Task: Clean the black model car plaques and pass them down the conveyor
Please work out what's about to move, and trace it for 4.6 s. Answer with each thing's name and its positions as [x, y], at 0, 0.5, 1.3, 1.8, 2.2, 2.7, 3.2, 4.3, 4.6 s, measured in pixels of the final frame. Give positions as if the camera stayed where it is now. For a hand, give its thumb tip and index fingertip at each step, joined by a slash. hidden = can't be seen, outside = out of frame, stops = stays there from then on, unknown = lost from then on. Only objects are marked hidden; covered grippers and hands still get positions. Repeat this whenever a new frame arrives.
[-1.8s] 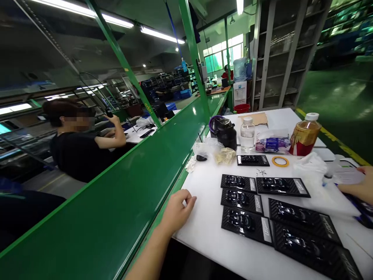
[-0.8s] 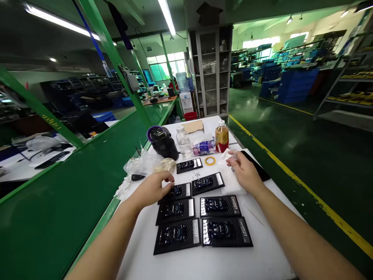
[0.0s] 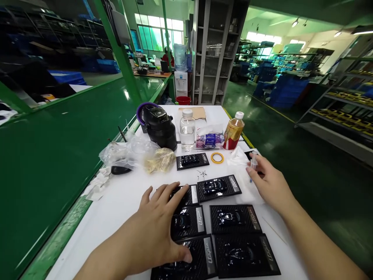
tiny black model part: hidden hidden hidden [195, 200] [206, 213] [203, 204] [205, 206] [204, 213] [204, 216]
left hand: [190, 256]/[189, 185] [183, 192]/[184, 182] [183, 189]/[185, 184] [185, 202]/[191, 188] [197, 211]/[207, 213] [194, 201]/[197, 207] [201, 204]/[202, 214] [205, 207]/[202, 218] [202, 211]/[198, 224]
right hand: [251, 167]/[253, 156] [208, 171]/[205, 173] [202, 171]/[202, 172] [199, 193]/[200, 199] [204, 211]/[209, 216] [209, 210]/[208, 212] [211, 211]/[212, 218] [213, 214]/[214, 225] [207, 219]/[211, 224]

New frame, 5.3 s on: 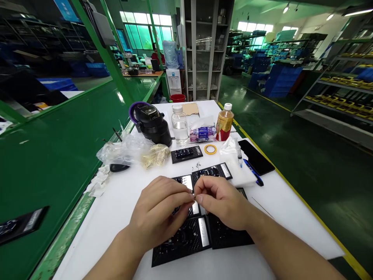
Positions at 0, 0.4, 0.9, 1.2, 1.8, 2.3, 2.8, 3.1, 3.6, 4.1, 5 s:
black model car plaque: [182, 240] [182, 240] [182, 239] [171, 252] [125, 275] [126, 275] [124, 274] [126, 272] [123, 274] [121, 274] [115, 276]
tiny black model part: [194, 195] [194, 196] [155, 196] outside hidden hidden hidden hidden hidden hidden hidden
left hand: [187, 200]/[194, 202] [185, 200]/[192, 200] [147, 201]/[151, 197] outside outside outside outside/[109, 262] [111, 279]/[112, 253] [112, 277]/[108, 257] [95, 278]/[85, 251] outside/[87, 257]
right hand: [195, 199]/[198, 202] [195, 200]/[196, 201] [202, 265]/[199, 225] outside/[191, 247] outside outside outside outside outside outside outside

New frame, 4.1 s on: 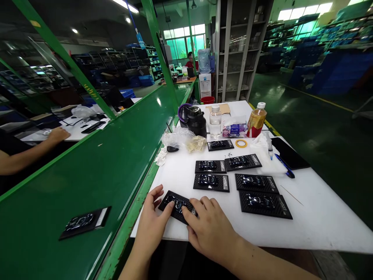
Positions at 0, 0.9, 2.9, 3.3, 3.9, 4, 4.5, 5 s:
black model car plaque: [179, 208] [179, 208] hidden hidden [250, 154] stops
small clear syringe: [270, 147] [270, 147] [270, 138] [282, 136] [285, 148] [284, 147] [280, 149] [280, 149]
left hand: [171, 199]/[163, 187] [158, 204]/[168, 187] unknown
right hand: [190, 227]/[182, 209] [189, 229]/[183, 209] [270, 140]/[270, 135] [281, 134]/[279, 130] [311, 129]/[283, 159] [304, 130]/[281, 159] [294, 130]/[279, 159] [295, 130]/[279, 159]

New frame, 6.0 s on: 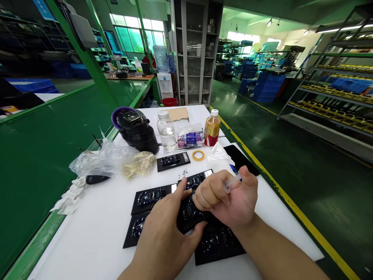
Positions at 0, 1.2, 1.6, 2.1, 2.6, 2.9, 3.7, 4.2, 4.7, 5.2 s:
black model car plaque: [189, 212] outside outside stops
small clear syringe: [233, 182] [226, 154] stops
tiny black model part: hidden hidden hidden hidden hidden hidden [176, 197] [179, 200] [177, 207] [181, 213]
left hand: [195, 218]/[185, 178] outside/[162, 240] [178, 175]/[180, 180] [180, 178]/[176, 176] [167, 180]/[167, 190] [171, 204]/[170, 216] [169, 199]/[173, 202] [171, 202]/[177, 203] [175, 206]/[174, 213] [176, 211]/[180, 221]
right hand: [247, 163]/[230, 205] [237, 144]/[239, 139] [253, 140]/[248, 140] [246, 141]/[242, 144] [219, 160]/[216, 163] [172, 208]/[176, 222] [178, 202]/[175, 203] [183, 201]/[180, 204] [184, 211]/[184, 218] [187, 217]/[188, 221]

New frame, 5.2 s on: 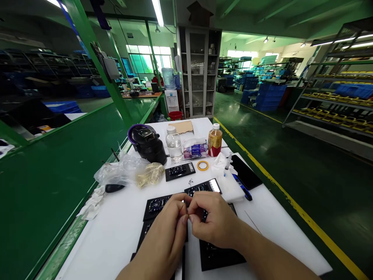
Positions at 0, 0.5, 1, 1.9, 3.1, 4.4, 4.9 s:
black model car plaque: [147, 230] [147, 230] [147, 230] [147, 230] [162, 235] [159, 241] [164, 237]
black model car plaque: [221, 256] [221, 256] [221, 256] [221, 256] [221, 256] [221, 256] [228, 248]
tiny black model part: [188, 215] [193, 208] [190, 216] [181, 214] outside hidden [158, 274]
left hand: [184, 214]/[188, 223] [178, 213]/[182, 212] [179, 217]/[188, 217] [168, 215]/[176, 214] outside unknown
right hand: [194, 219]/[194, 222] [193, 208]/[196, 211] [192, 215]/[193, 217] [186, 226]/[185, 223] [177, 240]/[179, 225] [173, 269]/[178, 249] [248, 263]/[242, 234]

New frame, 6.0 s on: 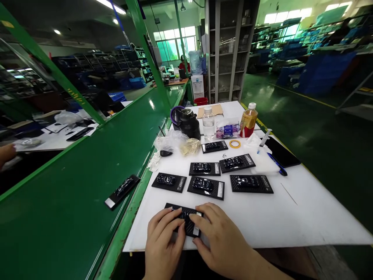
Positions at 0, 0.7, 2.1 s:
left hand: [178, 224]/[184, 222] [179, 216]/[170, 202] [170, 212]/[165, 200]

